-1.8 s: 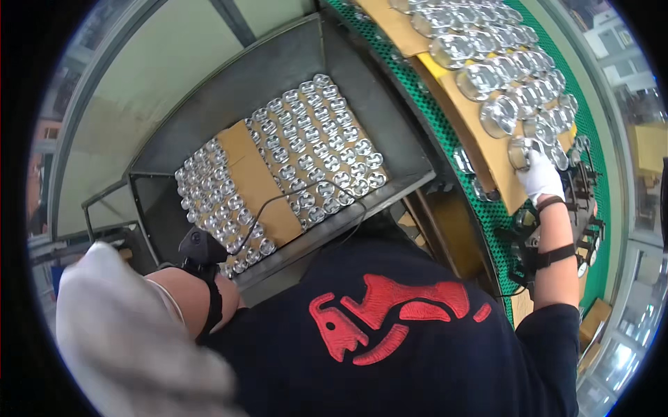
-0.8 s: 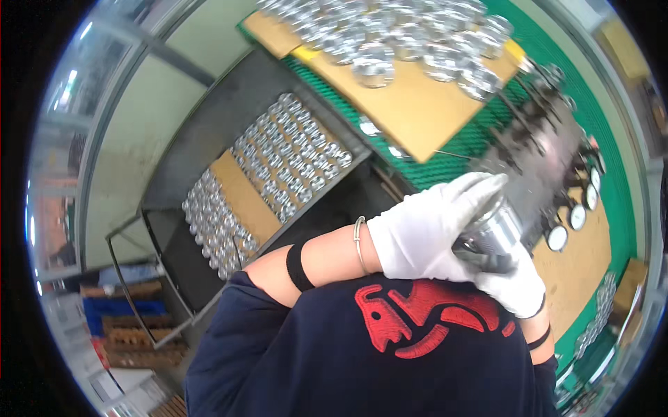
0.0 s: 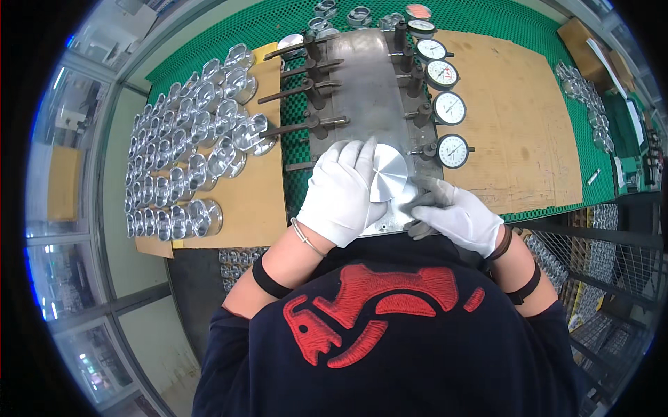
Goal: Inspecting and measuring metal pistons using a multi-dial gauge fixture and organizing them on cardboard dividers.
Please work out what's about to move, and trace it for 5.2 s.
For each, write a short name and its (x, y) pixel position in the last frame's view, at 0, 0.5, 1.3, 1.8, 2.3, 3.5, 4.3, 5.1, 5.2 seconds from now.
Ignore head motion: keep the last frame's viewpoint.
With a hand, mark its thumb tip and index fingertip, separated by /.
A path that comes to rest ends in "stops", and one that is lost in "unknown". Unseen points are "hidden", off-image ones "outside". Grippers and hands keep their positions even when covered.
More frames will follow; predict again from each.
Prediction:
shiny metal piston: (383, 173) (385, 157) (384, 154) (486, 170) (454, 85) (462, 77) stops
shiny metal piston: (206, 218) (206, 218) (206, 218) (206, 218) (201, 212) (385, 171) (386, 153) (506, 204) (513, 214)
left hand: (380, 198)/(373, 142) (377, 182)/(373, 123) (376, 178)/(373, 117) (358, 195)/(349, 153) (214, 231)/(198, 220) (377, 195)/(374, 138) (373, 179)/(378, 121) (378, 118)/(390, 114) (389, 116)/(399, 112)
right hand: (417, 213)/(408, 185) (395, 215)/(409, 164) (393, 212)/(407, 164) (486, 159)/(471, 134) (459, 89)/(468, 87) (407, 210)/(406, 163) (399, 210)/(405, 168) (506, 190)/(495, 168) (512, 198)/(500, 177)

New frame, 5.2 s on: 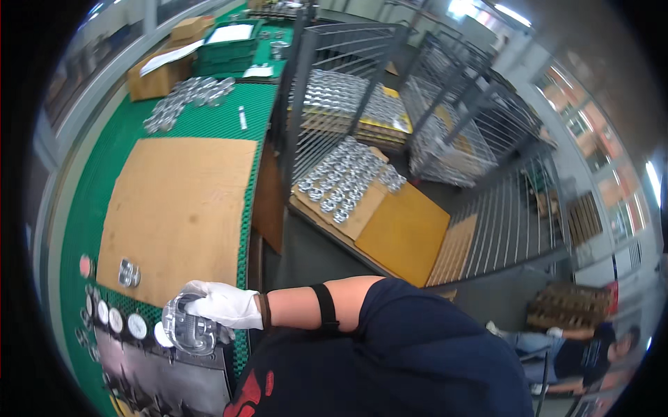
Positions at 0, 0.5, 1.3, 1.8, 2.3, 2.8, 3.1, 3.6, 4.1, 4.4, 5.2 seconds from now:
shiny metal piston: (191, 324) (212, 272) (145, 238) (132, 247) stops
shiny metal piston: outside outside outside outside outside outside outside (190, 392) (176, 379) stops
left hand: (145, 376)/(147, 355) (130, 384)/(126, 368) outside outside outside outside outside (212, 397)/(173, 394) (200, 382)/(157, 374) stops
right hand: (187, 310)/(179, 304) (218, 257)/(209, 252) (144, 225)/(150, 225) (159, 213)/(158, 214) (143, 208)/(140, 209) (99, 298)/(92, 299) (214, 390)/(171, 394) (207, 382)/(166, 379) (215, 379)/(188, 356) stops

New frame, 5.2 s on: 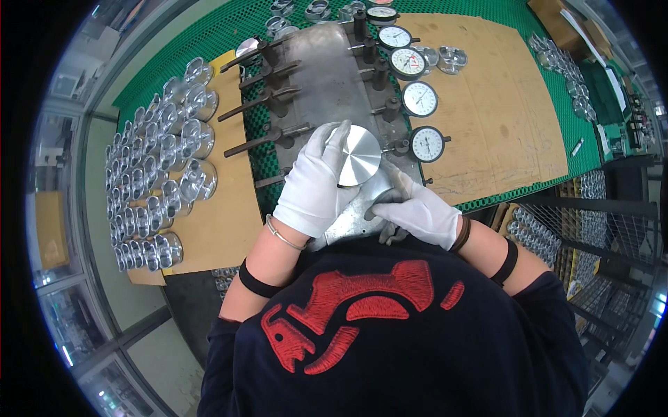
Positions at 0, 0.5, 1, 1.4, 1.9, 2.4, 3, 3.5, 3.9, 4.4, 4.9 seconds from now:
shiny metal piston: (356, 155) (356, 155) (467, 135) (484, 86) (478, 64) stops
shiny metal piston: (198, 180) (198, 180) (198, 180) (195, 182) (209, 208) (352, 207) (356, 168) (356, 152) (356, 152) (382, 178) (467, 167)
left hand: (353, 182)/(345, 122) (353, 181)/(344, 121) (280, 177)/(271, 146) (203, 203)/(187, 184) (222, 220)/(201, 214) (343, 245)/(344, 219) (360, 192)/(345, 140) (352, 180)/(347, 122) (352, 179)/(345, 121) (369, 194)/(354, 154) (160, 238)/(144, 223)
right hand: (377, 213)/(380, 161) (378, 214)/(380, 160) (473, 127)/(447, 121) (490, 83)/(490, 84) (492, 77)/(493, 68) (363, 242)/(341, 157) (383, 221)/(380, 173) (379, 209)/(385, 155) (379, 210)/(387, 155) (389, 207)/(378, 171) (480, 166)/(467, 162)

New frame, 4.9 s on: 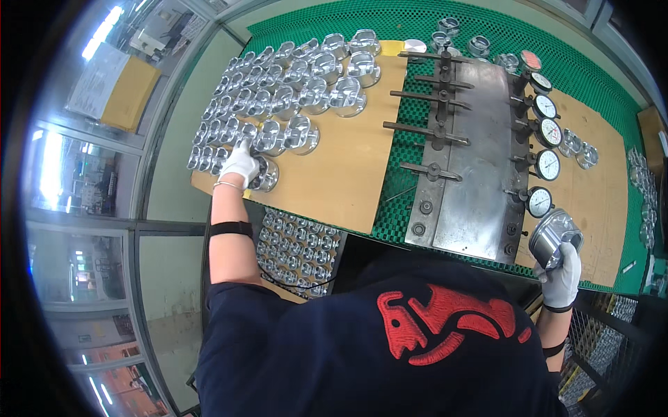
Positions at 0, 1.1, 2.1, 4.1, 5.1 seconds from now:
shiny metal piston: (554, 238) (550, 224) (556, 216) hidden (600, 183)
shiny metal piston: hidden (249, 181) (238, 157) (306, 204) (297, 305)
shiny metal piston: (270, 137) (270, 137) (270, 137) (315, 157) (332, 155)
left hand: (256, 159)/(247, 137) (271, 162)/(250, 141) (276, 167)/(261, 140) (349, 173)/(326, 144) (266, 289)/(254, 279)
right hand: (565, 241)/(555, 234) (566, 226)/(556, 218) (569, 219)/(559, 215) (550, 121)/(549, 109) (607, 178)/(601, 173)

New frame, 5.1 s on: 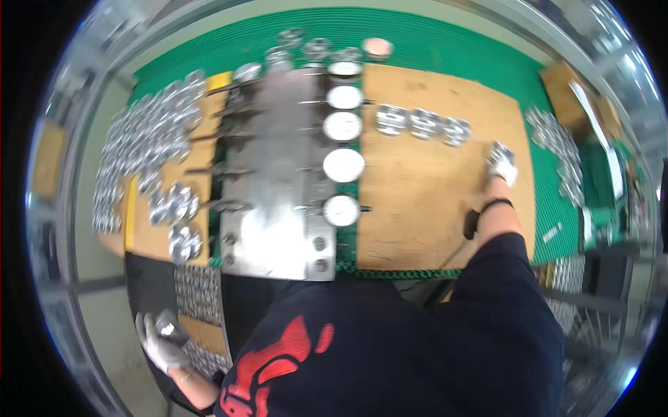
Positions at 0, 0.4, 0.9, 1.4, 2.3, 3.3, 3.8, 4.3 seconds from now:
shiny metal piston: (500, 157) (494, 148) (482, 143) stops
shiny metal piston: (185, 243) (185, 243) (185, 243) (185, 243) (185, 243) (185, 243) (187, 233) (200, 233)
shiny metal piston: (170, 328) (146, 294) (181, 249) (263, 244) (277, 202) (302, 248) (492, 174) (479, 171)
left hand: (146, 316)/(141, 310) (117, 285)/(112, 276) (159, 239)/(152, 212) (239, 249)/(242, 209) (279, 223)/(282, 173) (255, 263)/(264, 232) (187, 260)/(180, 245) (187, 233)/(203, 222)
right hand: (508, 150)/(500, 147) (502, 148)/(505, 151) (486, 145)/(485, 130) (274, 264)/(274, 203) (287, 258)/(317, 212) (323, 247)/(307, 234) (496, 171)/(492, 174) (322, 246)/(314, 194)

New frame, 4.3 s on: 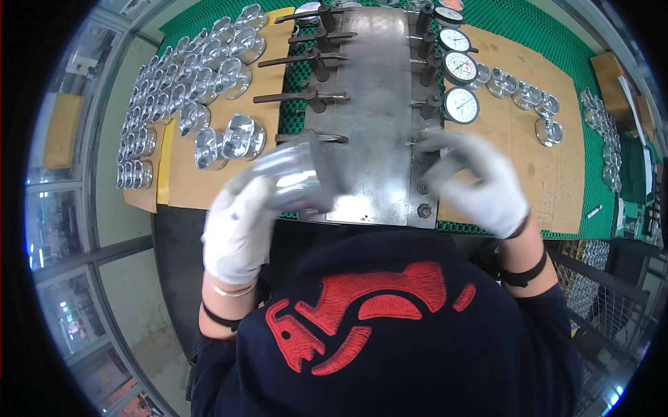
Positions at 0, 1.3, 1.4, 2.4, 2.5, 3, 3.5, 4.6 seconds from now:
shiny metal piston: (295, 175) (379, 140) (380, 140) (461, 178) (517, 142) (525, 122) stops
shiny metal piston: (243, 137) (243, 137) (243, 137) (243, 137) (243, 137) (239, 141) (348, 196) (380, 141)
left hand: (263, 180)/(282, 166) (365, 165)/(378, 105) (366, 164)/(379, 104) (330, 178)/(337, 138) (249, 135)/(238, 109) (238, 170)/(230, 158) (307, 181)/(335, 183) (371, 168)/(378, 111)
right hand: (436, 189)/(430, 132) (379, 208)/(403, 157) (380, 207)/(403, 159) (462, 186)/(457, 162) (532, 144)/(515, 136) (526, 126)/(535, 131) (372, 227)/(375, 151) (383, 206)/(408, 153)

